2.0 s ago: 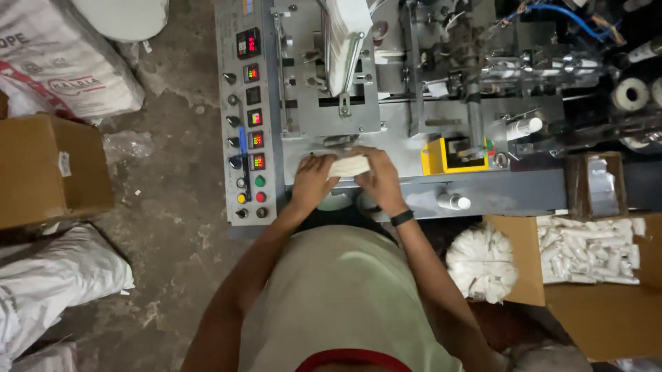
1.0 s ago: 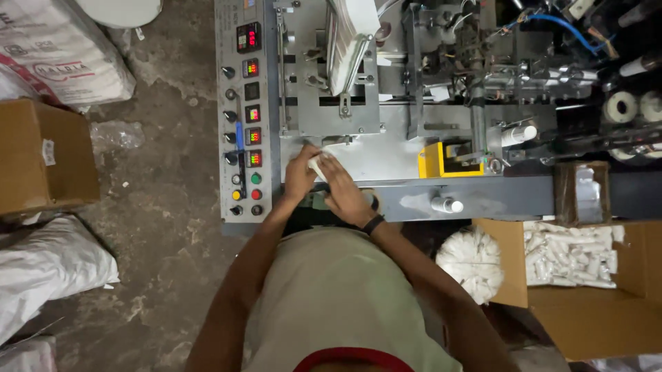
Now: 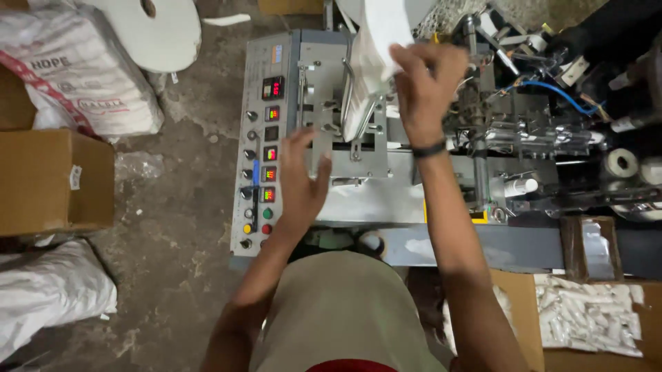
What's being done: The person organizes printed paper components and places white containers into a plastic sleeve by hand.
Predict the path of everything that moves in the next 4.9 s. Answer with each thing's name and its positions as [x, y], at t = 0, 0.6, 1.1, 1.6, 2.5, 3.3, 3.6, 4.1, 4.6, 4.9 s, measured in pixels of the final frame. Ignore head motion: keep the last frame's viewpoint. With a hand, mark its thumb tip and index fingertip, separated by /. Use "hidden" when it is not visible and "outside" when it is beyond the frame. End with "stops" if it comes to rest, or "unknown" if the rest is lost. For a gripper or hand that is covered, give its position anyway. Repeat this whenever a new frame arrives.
long stack of white paper cups: hidden hidden hidden hidden hidden [543, 269] [542, 240] [509, 241] [496, 243] [512, 253]
left hand: [327, 155]/[315, 133] [328, 251]/[329, 248] [345, 298]/[347, 298] [406, 289]/[396, 286] [480, 342]/[466, 330] [470, 271]/[481, 262] [479, 268]/[465, 266] [473, 252]/[460, 254] stops
right hand: [401, 70]/[396, 51] [404, 160]/[410, 150] [394, 279]/[395, 265] [637, 231]/outside unknown

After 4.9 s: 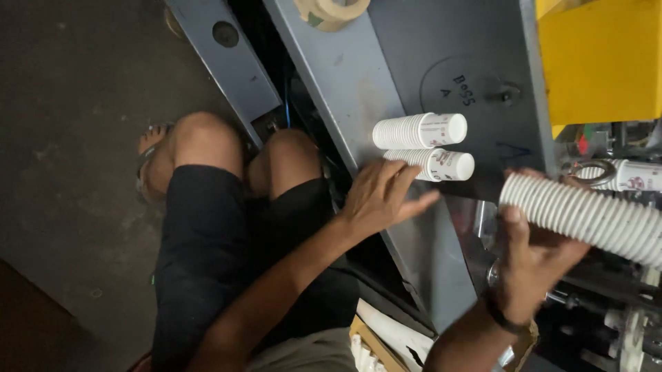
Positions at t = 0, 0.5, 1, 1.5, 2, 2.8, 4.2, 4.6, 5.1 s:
long stack of white paper cups: [584, 217] [474, 204] [451, 221] [656, 183] hidden hidden hidden hidden hidden
medium stack of white paper cups: [621, 176] [621, 176] [621, 176] [606, 184] [537, 254] [480, 255] [492, 200] stops
clear plastic sleeve: hidden hidden hidden hidden hidden hidden [489, 236] [386, 263] [332, 273]
left hand: [432, 198]/[418, 164] [433, 206]/[430, 181] [422, 217]/[410, 189] [437, 250]/[438, 229] [433, 232]/[432, 207] [435, 254]/[440, 231] [420, 305]/[416, 295] [383, 329]/[380, 288] [312, 283]/[311, 285]
right hand: [495, 203]/[552, 181] [445, 214]/[495, 185] [444, 222]/[477, 212] [610, 177]/[660, 182] [501, 251]/[535, 229] [462, 264]/[498, 242] [468, 258]/[476, 257] [411, 302]/[412, 296] [354, 273]/[369, 269]

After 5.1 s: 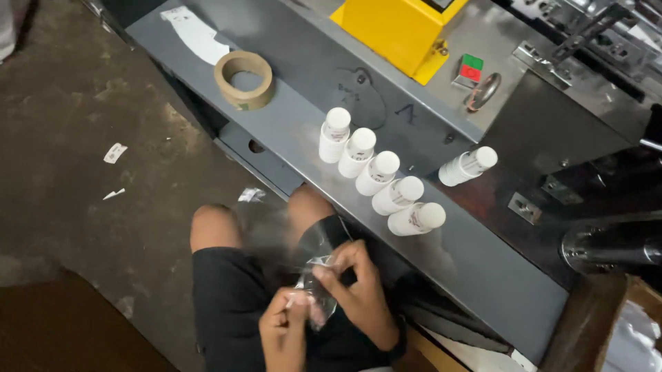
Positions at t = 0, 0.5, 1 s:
clear plastic sleeve: [313, 281] [311, 266] [303, 280]
left hand: [306, 297]/[312, 301] [269, 301]/[275, 309] [310, 297]/[302, 291]
right hand: [320, 272]/[339, 266] [349, 245]/[359, 237] [320, 317]/[327, 316]

